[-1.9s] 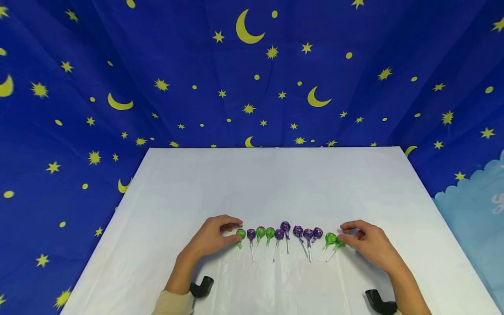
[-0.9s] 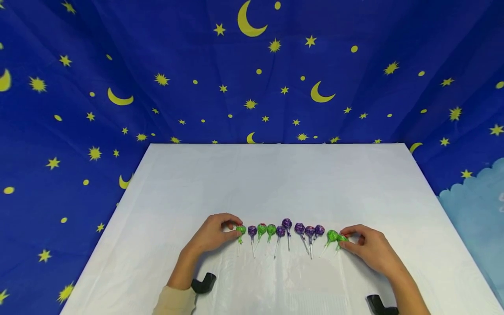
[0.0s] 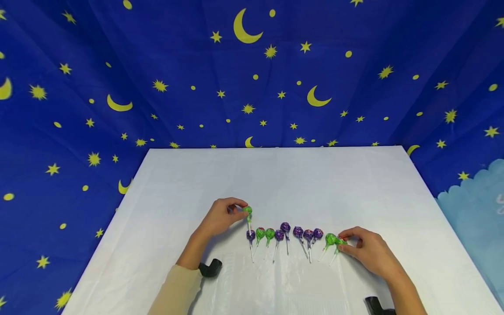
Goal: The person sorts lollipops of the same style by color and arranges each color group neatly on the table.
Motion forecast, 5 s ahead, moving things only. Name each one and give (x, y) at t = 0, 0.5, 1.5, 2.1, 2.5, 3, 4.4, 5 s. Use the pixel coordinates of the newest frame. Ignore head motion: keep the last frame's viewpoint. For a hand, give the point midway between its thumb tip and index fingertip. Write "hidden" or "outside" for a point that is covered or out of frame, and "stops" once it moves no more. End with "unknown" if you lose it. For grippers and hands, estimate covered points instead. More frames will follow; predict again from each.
green lollipop: (248, 213) (254, 202) (267, 185) (269, 174) (273, 171) (273, 167) stops
left hand: (246, 212) (253, 201) (266, 183) (268, 172) (271, 169) (272, 165) (269, 166) (268, 175)

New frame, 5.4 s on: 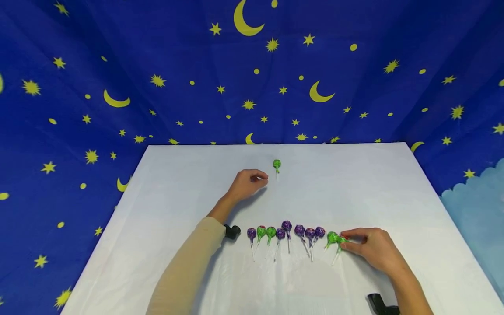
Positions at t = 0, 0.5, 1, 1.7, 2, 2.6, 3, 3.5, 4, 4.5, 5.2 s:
green lollipop: (341, 241) (342, 241) (341, 242) (341, 242) (340, 242) (341, 241) (341, 240) (340, 241) (339, 241) (343, 243) (338, 223)
left hand: (265, 180) (265, 190) (258, 198) (252, 208) (255, 217) (260, 228) (262, 232) stops
right hand: (339, 241) (339, 241) (338, 241) (338, 242) (339, 242) (338, 241) (338, 240) (338, 241) (338, 241) (343, 241) (337, 222)

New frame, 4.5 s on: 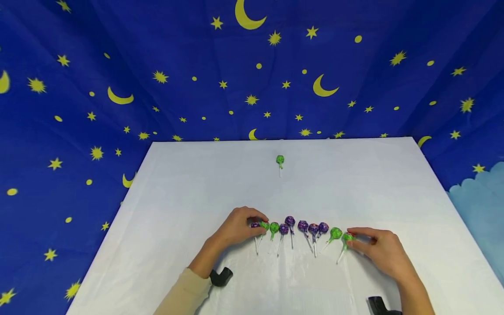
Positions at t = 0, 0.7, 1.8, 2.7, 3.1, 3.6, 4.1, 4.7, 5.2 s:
green lollipop: (346, 239) (342, 219) (326, 202) (315, 188) (311, 183) (307, 177) (304, 173) (300, 170) (294, 166)
right hand: (346, 237) (341, 218) (325, 202) (313, 187) (310, 181) (305, 176) (302, 171) (299, 168) (293, 164)

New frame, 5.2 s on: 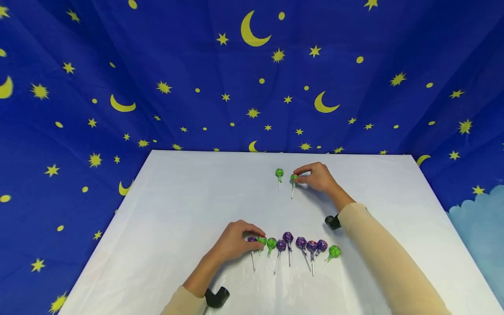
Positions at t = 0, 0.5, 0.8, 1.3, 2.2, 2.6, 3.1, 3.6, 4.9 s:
right hand: (293, 176) (290, 174) (288, 173) (286, 173) (287, 171) (293, 169) (294, 174) (298, 179) (312, 197)

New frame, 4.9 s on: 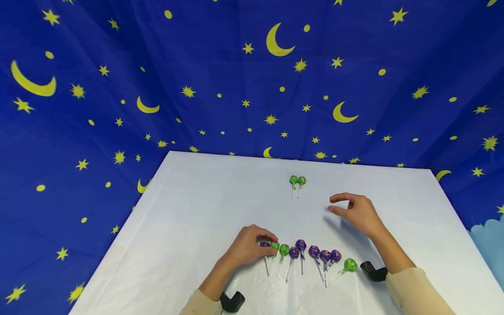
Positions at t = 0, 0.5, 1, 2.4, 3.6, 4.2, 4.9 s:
green lollipop: (275, 247) (275, 246) (275, 247) (275, 245) (276, 239) (282, 219) (283, 200)
left hand: (276, 247) (276, 247) (277, 247) (275, 246) (277, 239) (283, 218) (283, 199)
right hand: (327, 205) (332, 216) (336, 226) (346, 261) stops

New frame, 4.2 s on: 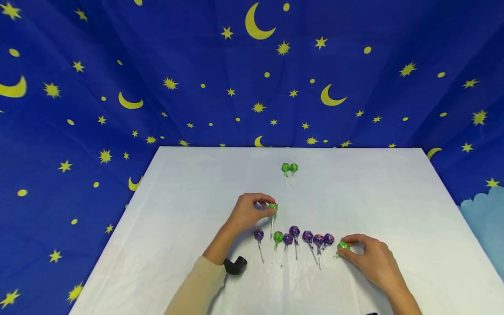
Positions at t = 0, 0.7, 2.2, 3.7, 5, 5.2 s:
green lollipop: (273, 208) (273, 190) (272, 171) (278, 170) stops
left hand: (274, 207) (274, 188) (274, 168) (279, 167) (272, 166) (272, 165)

